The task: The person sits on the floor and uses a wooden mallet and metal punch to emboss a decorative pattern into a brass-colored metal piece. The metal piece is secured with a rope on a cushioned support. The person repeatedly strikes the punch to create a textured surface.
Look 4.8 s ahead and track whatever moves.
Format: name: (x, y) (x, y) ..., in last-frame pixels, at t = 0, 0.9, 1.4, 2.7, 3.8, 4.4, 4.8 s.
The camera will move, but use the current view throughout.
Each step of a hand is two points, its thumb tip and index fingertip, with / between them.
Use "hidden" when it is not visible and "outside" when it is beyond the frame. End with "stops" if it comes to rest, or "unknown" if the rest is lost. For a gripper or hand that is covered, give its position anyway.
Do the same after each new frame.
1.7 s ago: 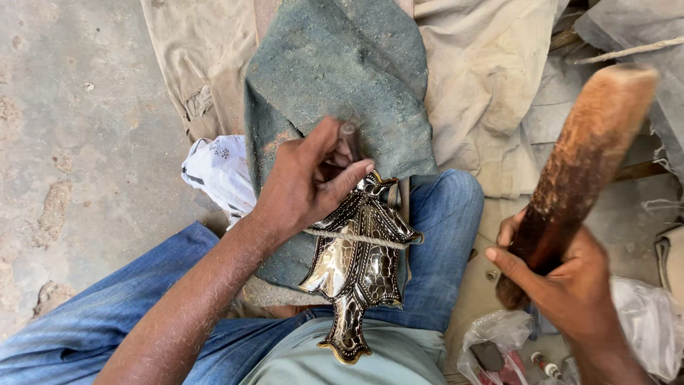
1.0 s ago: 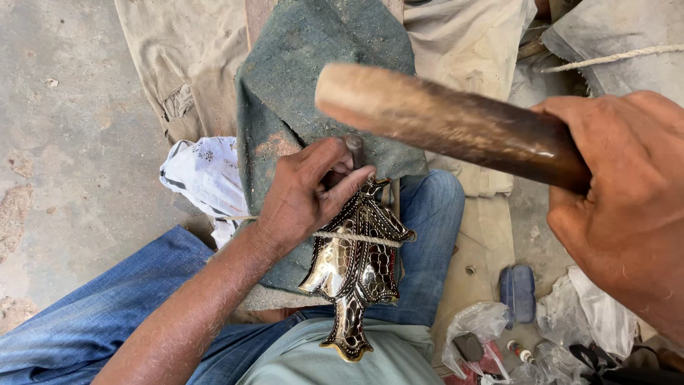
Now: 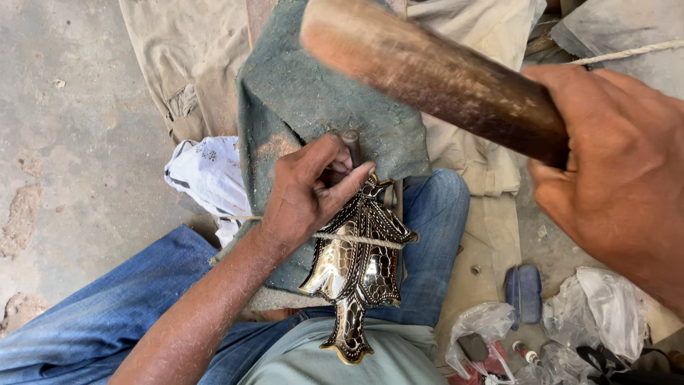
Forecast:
wooden mallet: (476, 94) (537, 58) (494, 68) (516, 192) (570, 155) (656, 177) (528, 210)
metal punch: (352, 148) (356, 146) (354, 145) (379, 163) (383, 166) (385, 175) (378, 178)
left hand: (367, 171)/(343, 167) (368, 171)/(345, 168) (368, 169)/(344, 164) (377, 191)/(385, 147) (375, 193)/(388, 152) (374, 199)/(389, 160) (372, 197)/(384, 162)
right hand: (537, 164)/(519, 102) (540, 133)/(536, 83) (553, 139)/(540, 78) (538, 238)/(554, 209) (540, 238)/(560, 198) (533, 251)/(560, 233) (558, 264)/(579, 251)

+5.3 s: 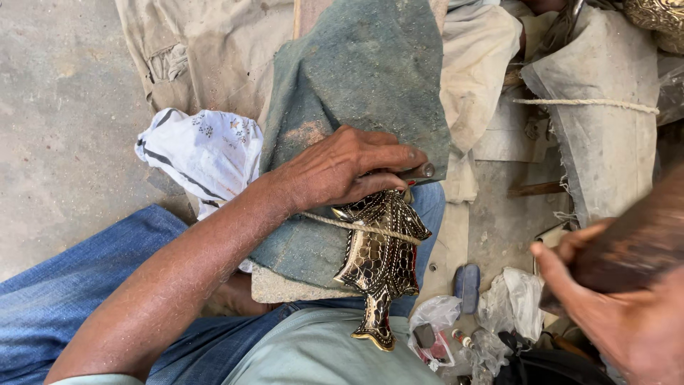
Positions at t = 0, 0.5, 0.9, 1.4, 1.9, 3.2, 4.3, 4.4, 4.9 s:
wooden mallet: (636, 244) (545, 211) (605, 222) (619, 245) (577, 174) (641, 109) (534, 172) (559, 143) (510, 180)
metal punch: (418, 173) (414, 168) (424, 161) (426, 169) (388, 139) (383, 144) (393, 146) (393, 145) (383, 155)
left hand: (405, 190)/(424, 159) (407, 186)/(422, 154) (410, 185)/(428, 146) (408, 189)/(428, 156) (392, 166)/(378, 150) (388, 174)/(377, 149) (388, 177)/(395, 132) (388, 177)/(390, 140) (382, 180)/(379, 156)
right hand: (537, 257)/(562, 246) (516, 268)/(534, 247) (518, 274)/(533, 232) (529, 242)/(548, 235) (531, 241)/(547, 219) (581, 182)/(591, 166) (583, 192)/(574, 157) (601, 181)/(565, 172) (543, 212)/(549, 160)

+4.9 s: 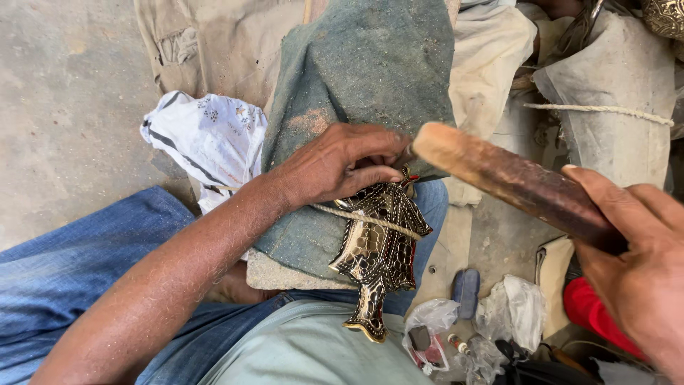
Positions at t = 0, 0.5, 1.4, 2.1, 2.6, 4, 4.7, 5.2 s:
wooden mallet: (534, 190) (471, 270) (471, 202) (467, 201) (478, 199) (456, 217) (487, 225) (498, 183)
metal punch: (405, 156) (427, 151) (443, 163) (439, 173) (442, 177) (448, 187) (459, 165) (439, 159)
left hand: (402, 182)/(401, 158) (422, 179)/(427, 154) (427, 183)/(448, 155) (428, 191)/(445, 161) (432, 195)/(452, 169) (439, 203)/(455, 181) (445, 189)/(465, 159) (429, 183)/(445, 147)
right hand: (568, 226)/(579, 173) (422, 276)/(435, 269) (465, 236)/(479, 213) (467, 233)/(485, 205) (451, 235)/(468, 211) (450, 234)/(469, 224) (444, 240)/(461, 224) (479, 226)/(494, 208)

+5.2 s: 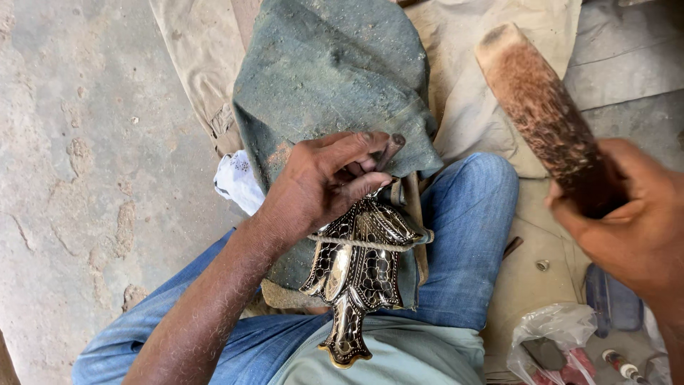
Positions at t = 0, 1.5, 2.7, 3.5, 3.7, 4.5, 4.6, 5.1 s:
wooden mallet: (556, 134) (603, 117) (594, 162) (535, 182) (641, 145) (528, 127) (512, 155) (515, 140)
metal punch: (389, 152) (396, 161) (402, 172) (389, 176) (370, 154) stops
left hand: (389, 182)/(391, 136) (390, 192)/(403, 151) (387, 200)/(404, 165) (384, 199)/(404, 162) (369, 184)/(373, 150) (369, 187)/(364, 140) (368, 187)/(367, 140) (368, 190)/(370, 148)
right hand: (545, 201)/(557, 171) (539, 191)/(548, 163) (564, 206)/(576, 197) (567, 221)/(573, 192) (566, 210)/(581, 200) (584, 172)/(574, 136) (582, 178)/(572, 143) (565, 185)/(564, 150)

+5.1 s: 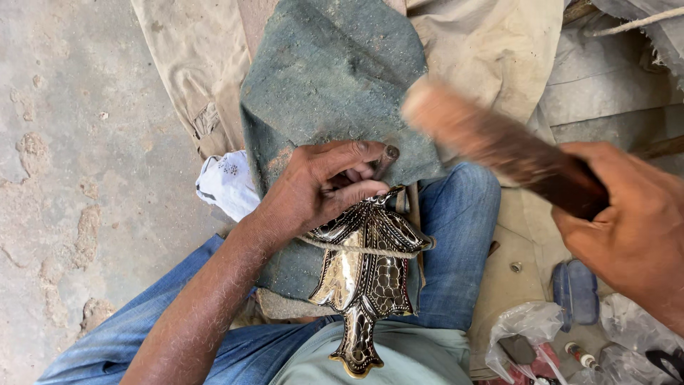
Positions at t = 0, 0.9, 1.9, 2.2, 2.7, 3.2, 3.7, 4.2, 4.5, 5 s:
wooden mallet: (518, 155) (521, 172) (648, 158) (587, 180) (588, 238) (507, 204) (589, 249) (610, 205) (533, 215) (603, 265)
metal punch: (385, 161) (391, 170) (389, 177) (417, 172) (436, 184) (432, 179) (431, 187) (422, 182) (427, 193) (427, 203)
left hand: (384, 193)/(389, 152) (386, 195)/(398, 155) (383, 201)/(394, 163) (403, 200)/(417, 165) (418, 202)/(448, 172) (427, 202)/(447, 162) (419, 205)/(443, 176) (413, 206)/(429, 173) (413, 205)/(438, 184) (403, 207)/(431, 191)
right hand: (561, 198)/(562, 167) (569, 202)/(579, 177) (566, 205)/(580, 169) (516, 226)/(527, 212) (488, 243)/(512, 233) (485, 241)/(491, 219) (501, 239)/(523, 240) (516, 231)/(536, 206) (504, 238)/(519, 232) (506, 236)/(532, 224)

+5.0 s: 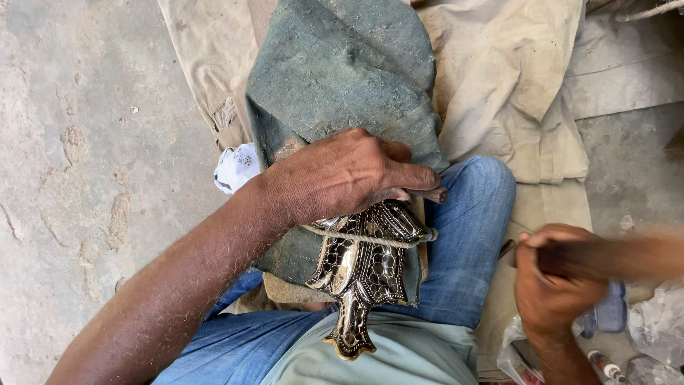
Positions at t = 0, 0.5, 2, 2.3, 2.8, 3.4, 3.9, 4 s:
wooden mallet: (609, 259) (618, 208) (460, 339) stops
metal punch: (430, 195) (419, 176) hidden hidden (244, 350) (327, 332) (351, 331) (353, 331)
embossed brass piece: (361, 260) (361, 260) (361, 243) (366, 239) (343, 229) (369, 240) stops
beige rope: (360, 237) (360, 237) (351, 232) (362, 235) (406, 157) (358, 190) (350, 202) (323, 202)
left hand: (405, 198)/(434, 182) (403, 194)/(425, 166) (358, 350)/(375, 325) (358, 343)/(379, 325) (338, 287)/(294, 277) (370, 330)/(352, 313) (389, 348)/(375, 322) (392, 346)/(379, 323)
right hand: (515, 233)/(543, 220) (536, 230)/(556, 220) (422, 238)/(422, 229) (431, 241)/(444, 231) (441, 177)/(434, 168) (425, 224)/(422, 200) (410, 234)/(400, 225) (385, 246)/(361, 239)

